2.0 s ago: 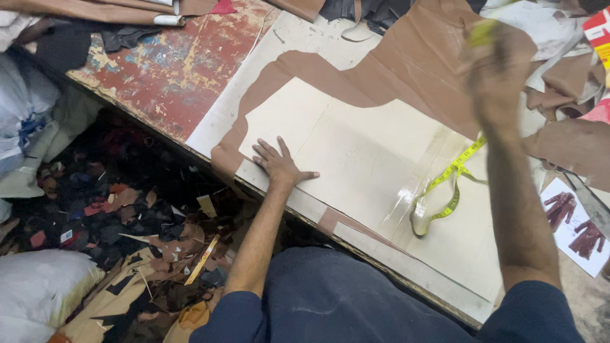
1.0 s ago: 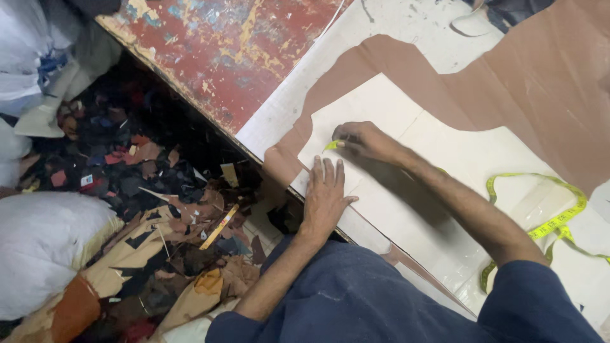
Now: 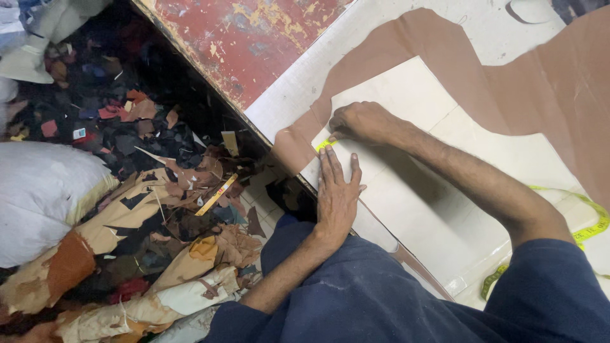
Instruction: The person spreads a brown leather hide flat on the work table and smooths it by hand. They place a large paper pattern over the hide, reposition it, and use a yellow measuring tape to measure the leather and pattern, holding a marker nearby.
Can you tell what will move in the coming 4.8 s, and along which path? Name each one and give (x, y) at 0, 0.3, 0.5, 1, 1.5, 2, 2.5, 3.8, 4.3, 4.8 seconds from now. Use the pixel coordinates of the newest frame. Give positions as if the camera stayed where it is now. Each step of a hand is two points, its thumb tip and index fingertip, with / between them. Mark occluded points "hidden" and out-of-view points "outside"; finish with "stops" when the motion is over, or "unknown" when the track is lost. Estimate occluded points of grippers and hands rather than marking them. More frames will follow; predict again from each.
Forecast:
yellow measuring tape: (586, 229) (584, 231) (584, 233) (381, 110) (391, 100) (393, 99) (391, 99) outside stops
left hand: (365, 184)/(353, 155) (366, 184)/(354, 155) (366, 184)/(354, 155) (364, 184)/(353, 152) (362, 185)/(351, 154) (363, 184)/(352, 153) (362, 183)/(352, 151) (350, 164)/(340, 132) (343, 159)/(332, 125) (341, 154)/(330, 120)
right hand: (334, 140)/(337, 132) (335, 139)/(339, 131) (334, 139)/(340, 131) (382, 113)/(389, 104) (426, 61)/(427, 56) (427, 60)/(428, 56) (424, 57)/(429, 51) (489, 281)/(484, 261) (464, 335)/(496, 322) outside

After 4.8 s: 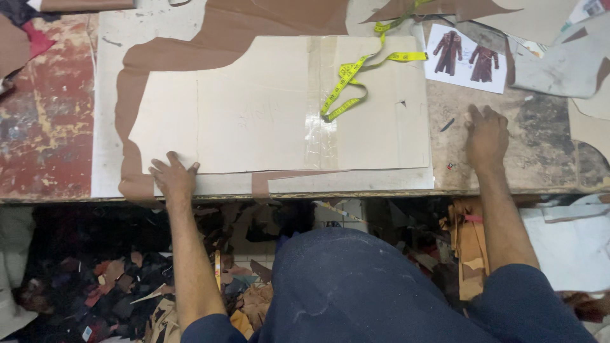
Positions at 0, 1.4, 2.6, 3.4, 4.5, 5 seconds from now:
large cream paper pattern with red printed back: (284, 110) (289, 111) (17, 41) (202, 106) (236, 93) (233, 100)
left hand: (198, 164)/(168, 152) (172, 157)/(137, 155) (10, 34)/outside (287, 169)/(290, 144) (132, 126)/(122, 119) (133, 145)/(124, 140)
right hand: (470, 124)/(473, 107) (458, 95)/(465, 92) (356, 71)/(360, 70) (313, 155)/(337, 126) (336, 156)/(347, 130) (342, 162)/(352, 138)

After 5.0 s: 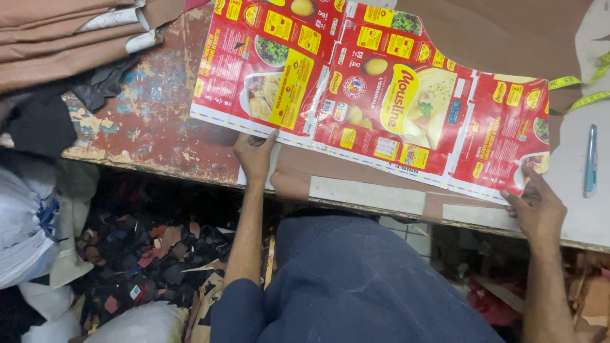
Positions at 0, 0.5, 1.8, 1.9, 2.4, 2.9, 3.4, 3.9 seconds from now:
large cream paper pattern with red printed back: (372, 95) (367, 88) (353, 94) (353, 95) (360, 84) (414, 54) (488, 108) (475, 115)
left hand: (277, 131)/(266, 122) (289, 136)/(262, 119) (276, 134)/(250, 116) (276, 134)/(250, 116) (282, 110)/(251, 88) (258, 73)/(250, 47) (265, 151)/(261, 134) (299, 162)/(280, 129)
right hand: (504, 194)/(524, 169) (508, 193)/(529, 170) (493, 193)/(516, 169) (493, 192)/(516, 169) (388, 193)/(414, 144) outside (537, 166)/(543, 168) (516, 173)/(520, 175)

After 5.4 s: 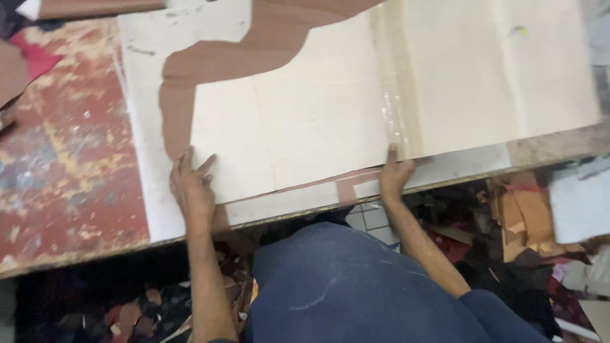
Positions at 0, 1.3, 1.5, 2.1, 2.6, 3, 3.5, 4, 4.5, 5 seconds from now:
large cream paper pattern with red printed back: (372, 95) (367, 110) (368, 108) (363, 104) (360, 107) (359, 107) (362, 106) (361, 104) (355, 107) (356, 106)
left hand: (202, 176)/(211, 161) (257, 175)/(198, 147) (256, 175)/(197, 148) (256, 175)/(198, 146) (257, 174)/(200, 146) (256, 175)/(200, 145) stops
right hand: (393, 145)/(390, 152) (433, 152)/(443, 152) stops

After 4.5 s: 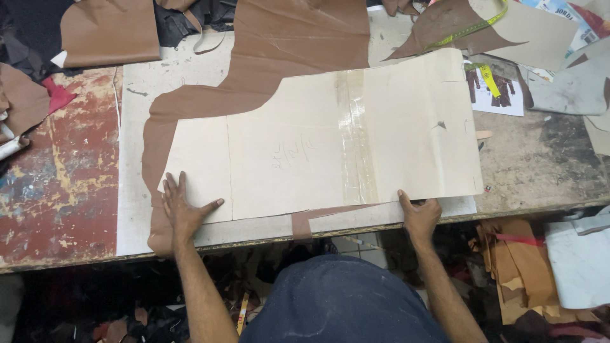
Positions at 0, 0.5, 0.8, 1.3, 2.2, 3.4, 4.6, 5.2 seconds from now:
large brown leather hide: (291, 52) (291, 52) (291, 52) (291, 52) (277, 113) (189, 126) (204, 125) (197, 152)
left hand: (225, 205)/(181, 174) (225, 205)/(180, 174) (225, 204)/(180, 175) (226, 205)/(182, 175) (180, 212)/(153, 216) (153, 241)/(150, 249) (143, 237)/(143, 237) outside

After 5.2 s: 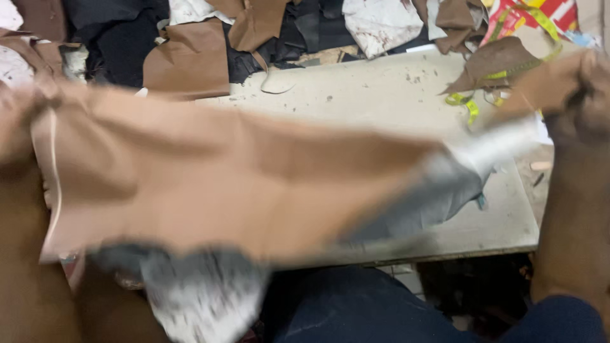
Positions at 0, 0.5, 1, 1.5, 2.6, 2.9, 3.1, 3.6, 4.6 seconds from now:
yellow measuring tape: (472, 100) (472, 100) (472, 100) (472, 100) (472, 100) (472, 100) (472, 100) (584, 74) (514, 213)
large brown leather hide: (257, 181) (320, 53) (320, 139) (329, 161) (293, 159) (335, 161) (345, 161) (346, 161) (356, 157)
teal utility knife: (481, 200) (481, 200) hidden hidden (530, 179) (532, 190) stops
left hand: (51, 92)/(60, 99) outside/(102, 19) (220, 177)/(212, 177) (177, 168)/(170, 160) (362, 201)/(338, 177) (513, 255)/(510, 209) (507, 240)/(500, 215) (487, 234)/(487, 226) (380, 268)/(388, 274)
right hand: (562, 70)/(555, 71) (578, 77)/(574, 89) (500, 196)/(498, 201) (511, 202)/(511, 209) (527, 203)/(522, 192) (551, 150)/(548, 135) (548, 125)/(543, 113) (474, 75)/(474, 72) (528, 186)/(521, 182)

